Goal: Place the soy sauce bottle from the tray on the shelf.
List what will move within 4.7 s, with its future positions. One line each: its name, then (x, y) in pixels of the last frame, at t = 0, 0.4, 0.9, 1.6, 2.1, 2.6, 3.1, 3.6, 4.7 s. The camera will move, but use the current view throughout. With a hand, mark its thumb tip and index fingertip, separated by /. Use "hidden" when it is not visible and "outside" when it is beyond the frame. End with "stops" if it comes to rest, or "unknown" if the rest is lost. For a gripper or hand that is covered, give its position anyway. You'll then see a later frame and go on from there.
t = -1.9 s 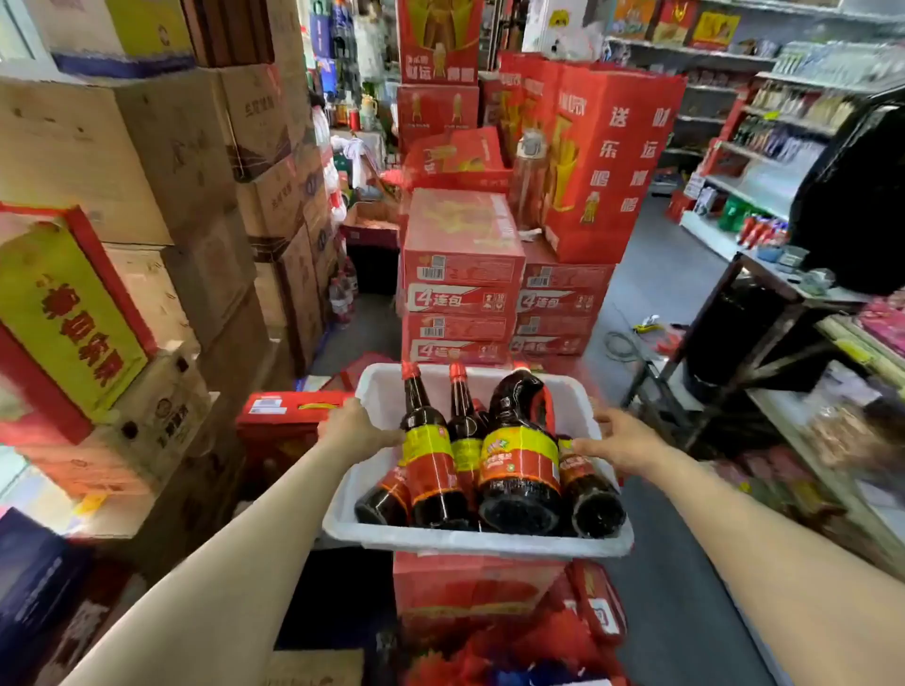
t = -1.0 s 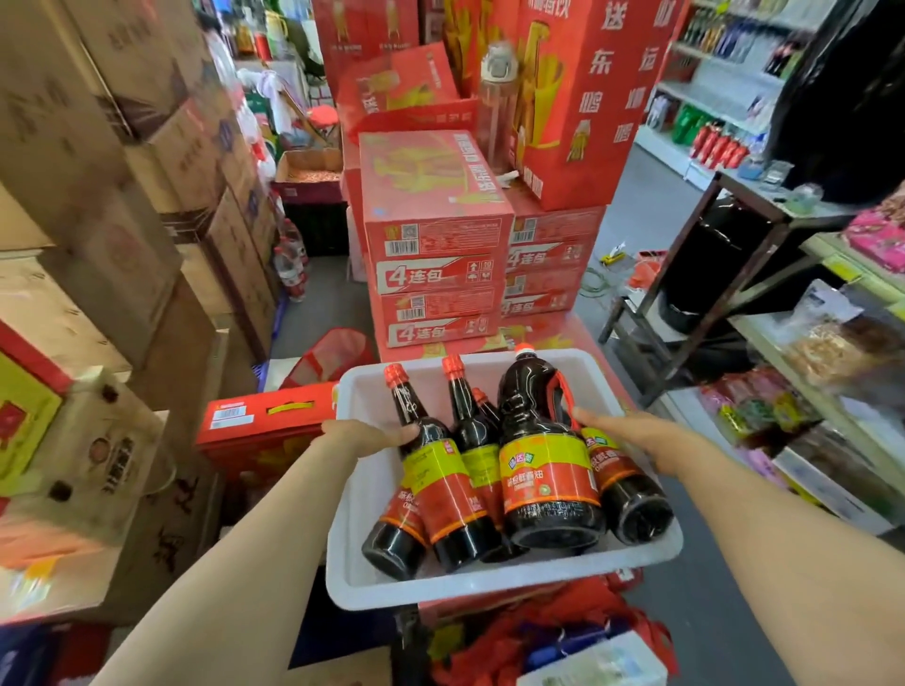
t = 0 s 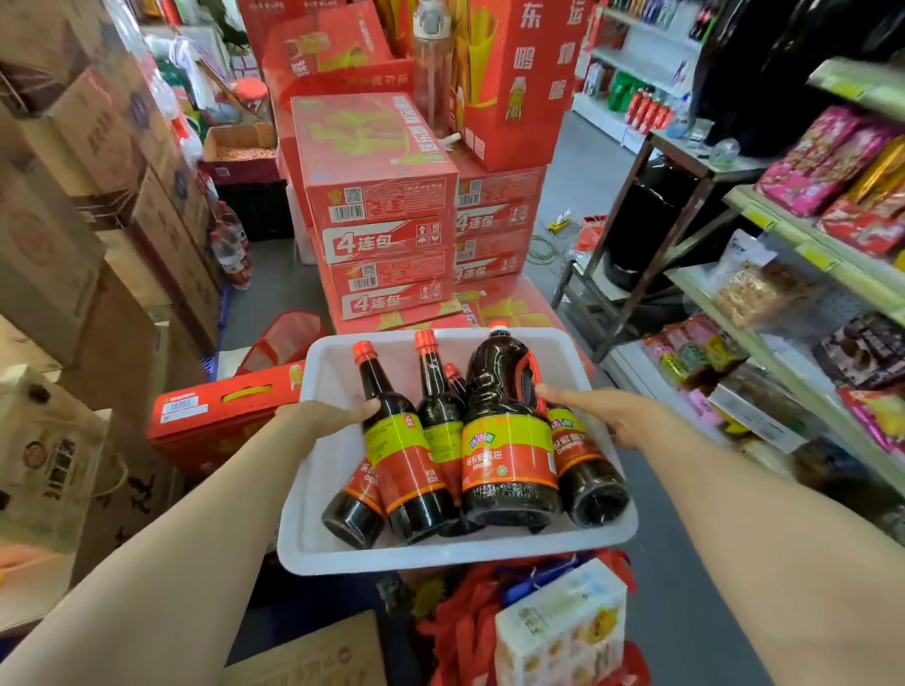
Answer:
white plastic tray: (452, 450) (490, 522) outside hidden hidden hidden hidden hidden hidden
large soy sauce jug with red handle: (505, 431) (550, 531) outside hidden hidden hidden hidden hidden hidden
slim soy sauce bottle with red cap: (399, 450) (429, 508) outside hidden hidden hidden hidden hidden hidden
slim soy sauce bottle with red cap: (577, 455) (622, 584) outside hidden hidden hidden hidden hidden hidden
slim soy sauce bottle with red cap: (443, 429) (483, 496) outside hidden hidden hidden hidden hidden hidden
left hand: (388, 407)/(311, 418) (435, 465)/(322, 444) outside unknown
right hand: (529, 396)/(552, 405) (606, 521)/(626, 512) outside unknown

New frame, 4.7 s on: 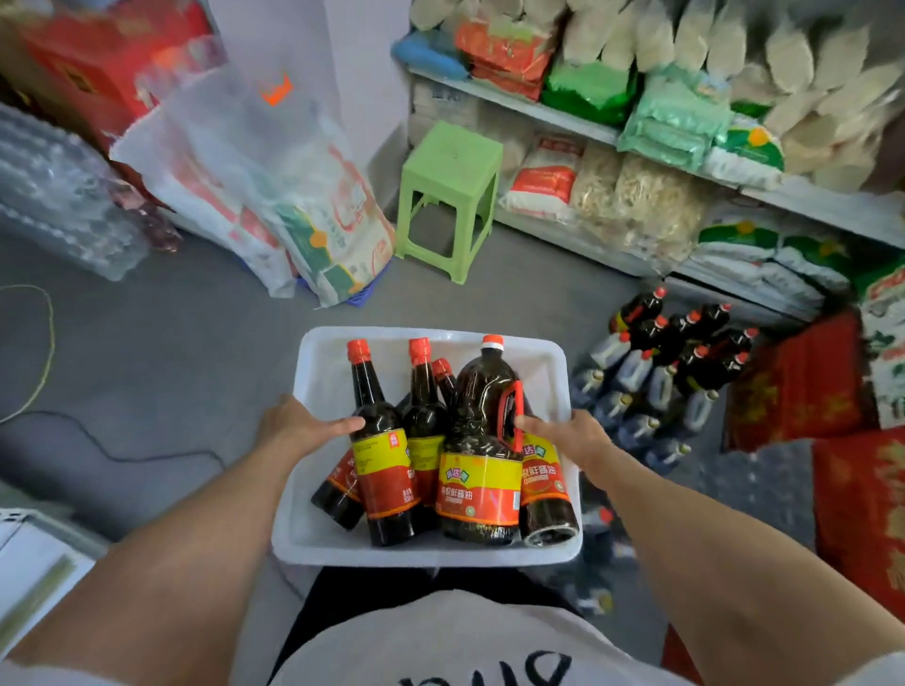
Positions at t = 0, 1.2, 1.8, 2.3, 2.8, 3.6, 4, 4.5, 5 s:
white plastic tray: (428, 446) (439, 139) (449, 130) (450, 139) stops
large soy sauce jug with red handle: (482, 443) (468, 125) (473, 118) (473, 128) (473, 100) (476, 100) (473, 117) (472, 112) (467, 106)
slim soy sauce bottle with red cap: (380, 447) (410, 127) (425, 117) (426, 127) stops
slim soy sauce bottle with red cap: (542, 475) (504, 184) (501, 172) stops
slim soy sauce bottle with red cap: (424, 433) (436, 157) (446, 148) stops
left hand: (368, 420)/(298, 411) (410, 80)/(364, 92) (424, 87)/(392, 89) (425, 98)/(392, 101) (447, 63)/(426, 73) (485, 70)/(465, 87) (490, 87)/(479, 104) (490, 85)/(483, 99) (481, 80)/(472, 90)
right hand: (520, 419)/(554, 425) (489, 98)/(514, 141) (489, 89)/(517, 132) (489, 102)/(518, 138) (489, 91)/(496, 122) (479, 88)/(480, 116) (479, 103)/(480, 130) (468, 101)/(477, 127) (458, 106)/(471, 119)

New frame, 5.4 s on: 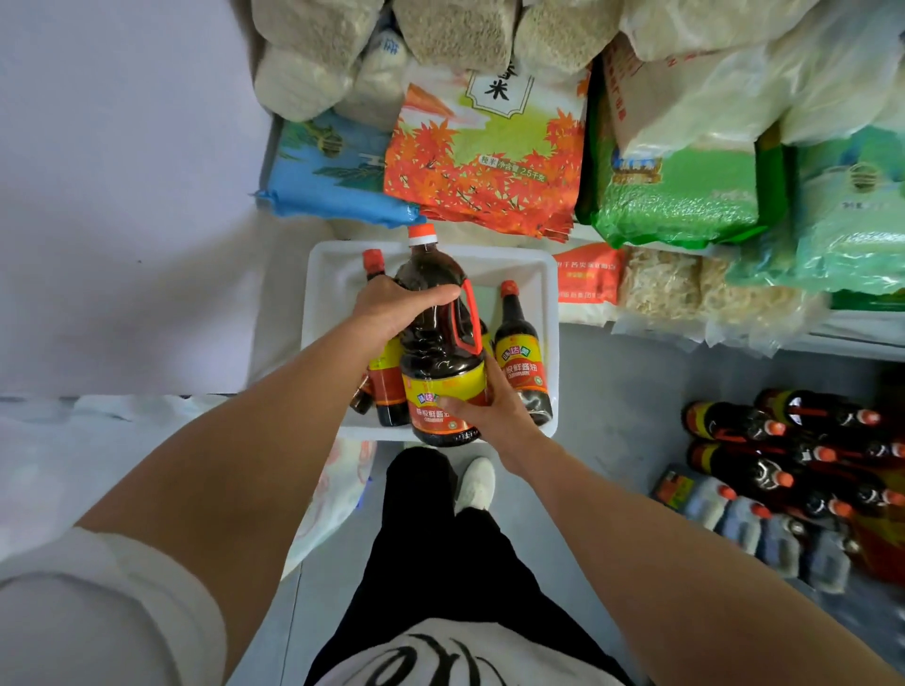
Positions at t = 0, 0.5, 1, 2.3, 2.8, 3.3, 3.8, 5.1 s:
large soy sauce jug with red handle: (441, 339) (450, 293) (440, 66) hidden hidden hidden hidden hidden
left hand: (466, 282)/(422, 290) (490, 210)/(434, 216) outside unknown
right hand: (433, 408)/(464, 351) (432, 386)/(483, 286) (436, 308)/(490, 134) unknown

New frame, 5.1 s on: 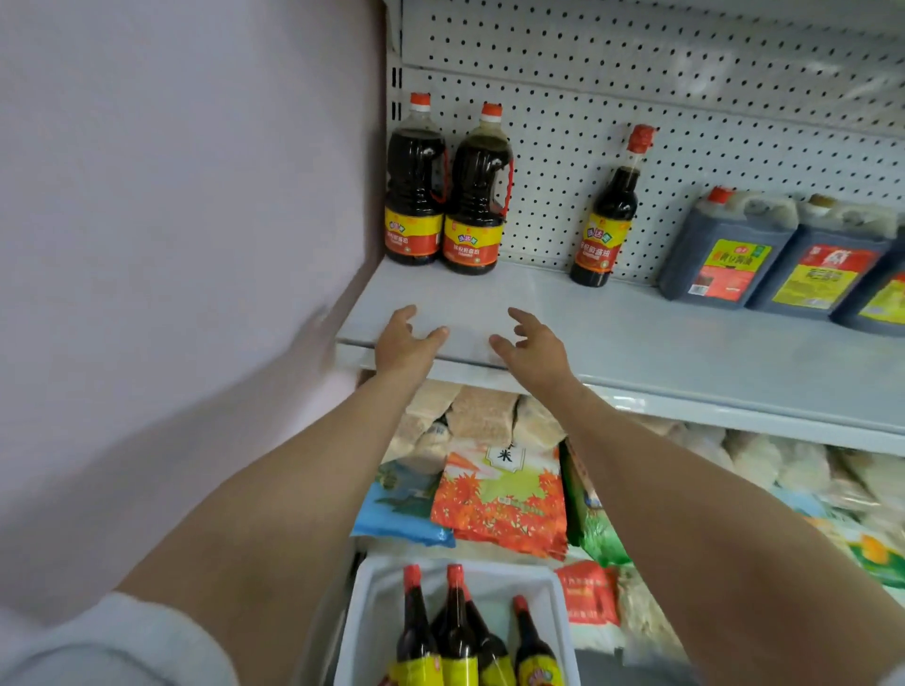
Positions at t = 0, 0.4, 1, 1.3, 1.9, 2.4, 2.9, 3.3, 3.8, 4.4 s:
slim soy sauce bottle with red cap: (416, 644) (416, 644) (416, 644) (422, 659) (425, 656) (477, 652) (626, 609) (727, 428) (681, 279) (674, 250)
left hand: (446, 327)/(414, 310) (464, 489)/(437, 459) (443, 614)/(417, 584) (430, 618)/(400, 605) (442, 606)/(428, 609) (489, 608)/(485, 591) (613, 484)/(628, 498) (722, 472)/(687, 420) (684, 344)/(655, 297) (667, 302)/(641, 264)
right hand: (491, 336)/(510, 310) (512, 495)/(526, 458) (495, 637)/(507, 593) (474, 673)/(488, 643) outside/(463, 683) outside/(491, 671) outside/(571, 627) (685, 481)/(661, 443) (664, 357)/(684, 310) (661, 313)/(667, 286)

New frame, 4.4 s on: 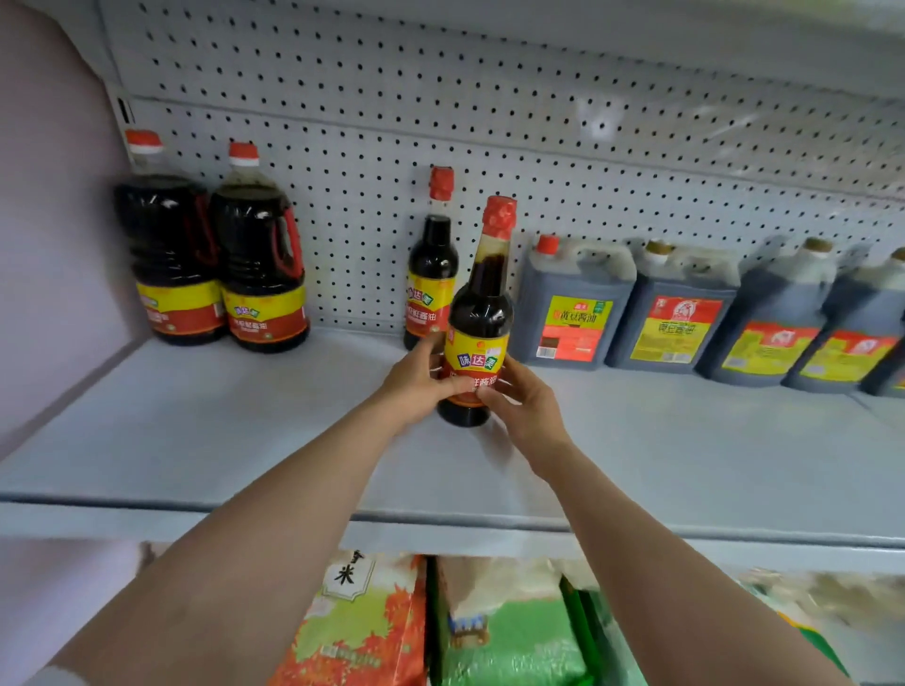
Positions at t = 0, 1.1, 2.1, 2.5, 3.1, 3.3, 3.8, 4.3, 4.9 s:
slim soy sauce bottle with red cap: (478, 318) (489, 269) stops
left hand: (481, 382)/(456, 332) (479, 336)/(459, 320) (387, 545)/(353, 469) outside outside outside outside outside outside
right hand: (481, 394)/(491, 357) (518, 331)/(497, 333) (433, 555)/(449, 483) outside outside outside outside outside outside

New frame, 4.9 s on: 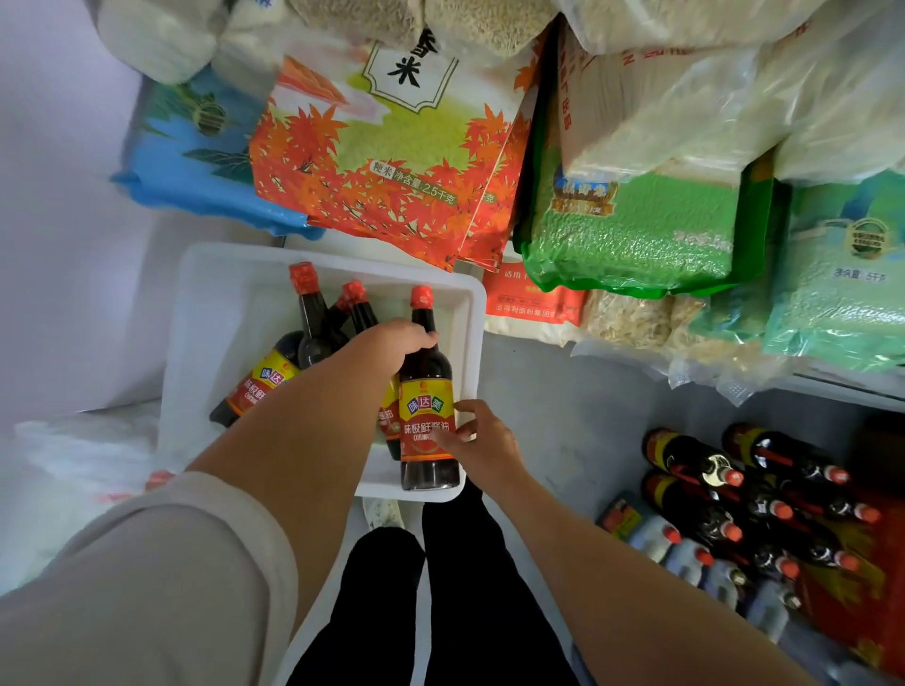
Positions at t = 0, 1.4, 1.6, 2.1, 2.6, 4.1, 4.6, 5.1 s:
slim soy sauce bottle with red cap: (320, 347) (320, 347) (320, 347) (320, 347) (320, 347) (320, 347) (320, 347) (330, 366)

